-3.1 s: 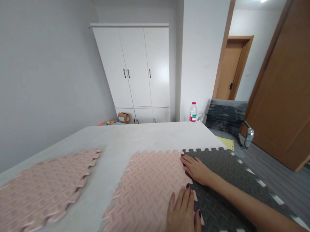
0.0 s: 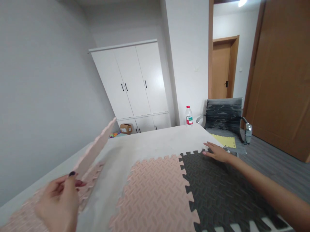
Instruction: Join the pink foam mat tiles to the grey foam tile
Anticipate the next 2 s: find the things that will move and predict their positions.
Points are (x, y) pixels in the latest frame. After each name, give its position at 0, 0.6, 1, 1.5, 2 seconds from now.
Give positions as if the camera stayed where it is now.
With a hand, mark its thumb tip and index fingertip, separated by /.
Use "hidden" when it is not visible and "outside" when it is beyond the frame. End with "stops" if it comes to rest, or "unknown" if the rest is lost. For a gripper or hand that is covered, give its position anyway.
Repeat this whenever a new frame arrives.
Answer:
pink foam mat tile: (93, 153) (188, 142) (193, 140) stops
left hand: (75, 180)/(76, 176) (177, 155)/(175, 157) (180, 152)/(178, 153) (182, 154)/(179, 153) (182, 154)/(178, 152)
right hand: (204, 153)/(204, 144) (219, 153)/(217, 147) (218, 152)/(219, 142) (218, 152)/(219, 145) (217, 153)/(217, 145)

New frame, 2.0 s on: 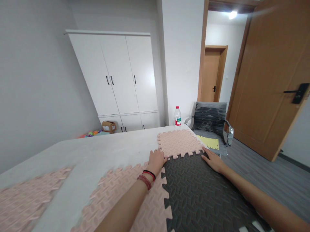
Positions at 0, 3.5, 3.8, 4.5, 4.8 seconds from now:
pink foam mat tile: (28, 198) hidden (64, 154) (136, 148) (135, 150)
right hand: (203, 156)/(203, 148) (189, 158)/(189, 157) (187, 157)/(188, 156) (163, 154)/(162, 153) (160, 157)/(160, 159)

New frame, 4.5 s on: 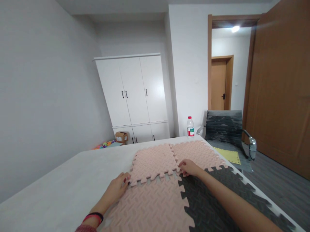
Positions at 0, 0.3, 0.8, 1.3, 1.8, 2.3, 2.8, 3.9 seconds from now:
left hand: (128, 180)/(130, 180) (124, 182)/(127, 182) (135, 176)/(135, 169) (148, 178)/(139, 174) (148, 178)/(139, 172) (139, 183)/(137, 175) (142, 180)/(137, 172) (131, 183)/(131, 173)
right hand: (182, 168)/(179, 167) (179, 172)/(178, 174) (174, 171)/(173, 160) (169, 175)/(172, 167) (157, 178)/(171, 164) (164, 178)/(171, 165) (165, 174)/(172, 165) (170, 178)/(173, 167)

